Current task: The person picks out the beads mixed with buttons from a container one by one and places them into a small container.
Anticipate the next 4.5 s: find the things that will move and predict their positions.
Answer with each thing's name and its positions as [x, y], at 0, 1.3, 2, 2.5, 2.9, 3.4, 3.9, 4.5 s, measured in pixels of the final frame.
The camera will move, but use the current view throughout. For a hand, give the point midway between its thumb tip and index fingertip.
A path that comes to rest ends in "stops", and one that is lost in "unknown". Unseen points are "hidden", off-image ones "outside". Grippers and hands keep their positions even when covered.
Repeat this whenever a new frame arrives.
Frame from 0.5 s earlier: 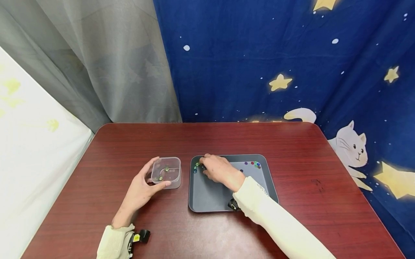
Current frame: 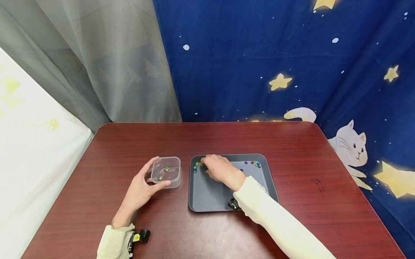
yellow-green glass bead: [202, 165] [203, 166] [201, 166] [199, 164] [197, 163] [195, 161] [192, 160] [187, 161]
right hand: [200, 170] [201, 171] [197, 169] [195, 167] [194, 166] [191, 163] [187, 162] [183, 163]

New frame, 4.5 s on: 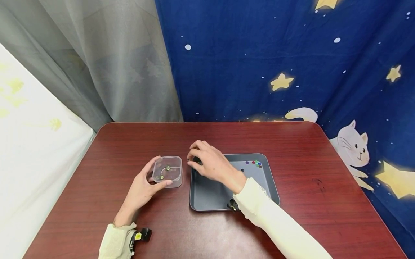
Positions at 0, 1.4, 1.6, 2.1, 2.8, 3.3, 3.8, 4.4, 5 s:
yellow-green glass bead: [189, 160] [181, 167] [180, 167] [179, 168] [178, 169] [178, 170] [166, 176] stops
right hand: [184, 162] [176, 169] [175, 169] [175, 170] [173, 171] [173, 171] [174, 172] [174, 170] [186, 164]

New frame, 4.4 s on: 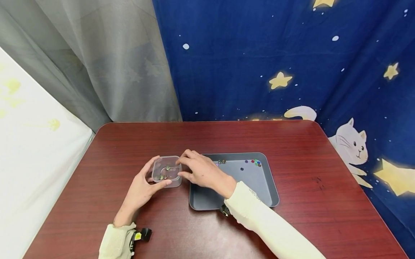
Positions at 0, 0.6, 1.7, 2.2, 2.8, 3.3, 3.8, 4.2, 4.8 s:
right hand: [173, 170] [185, 164] [194, 170] [193, 170] [193, 169] [193, 168] [195, 168] [196, 169] [196, 171]

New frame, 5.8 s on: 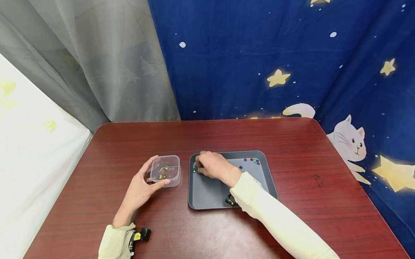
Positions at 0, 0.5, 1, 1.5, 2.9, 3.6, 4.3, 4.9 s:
yellow-green glass bead: [198, 166] [196, 166] [194, 163] [192, 161] [183, 161] [179, 163] [176, 166] [176, 167]
right hand: [194, 171] [192, 170] [190, 166] [188, 164] [178, 163] [175, 167] [171, 169] [171, 169]

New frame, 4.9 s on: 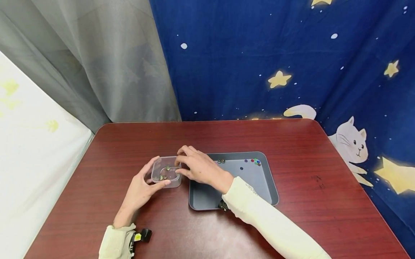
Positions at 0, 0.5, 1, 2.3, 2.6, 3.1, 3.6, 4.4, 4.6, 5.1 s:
right hand: [172, 170] [173, 170] [173, 169] [189, 164] [189, 164] [191, 165] [194, 165] stops

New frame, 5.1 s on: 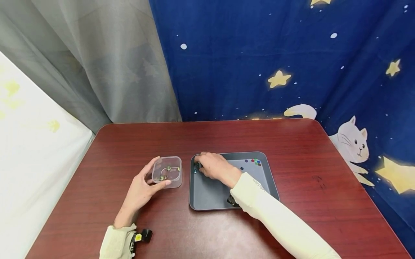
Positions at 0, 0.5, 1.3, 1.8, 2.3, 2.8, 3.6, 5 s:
green glass bead: [196, 165] [199, 166] [199, 166] [197, 165] [194, 162] [193, 160] [190, 158] [180, 163]
right hand: [194, 168] [196, 170] [195, 169] [192, 167] [190, 164] [189, 162] [185, 161] [176, 165]

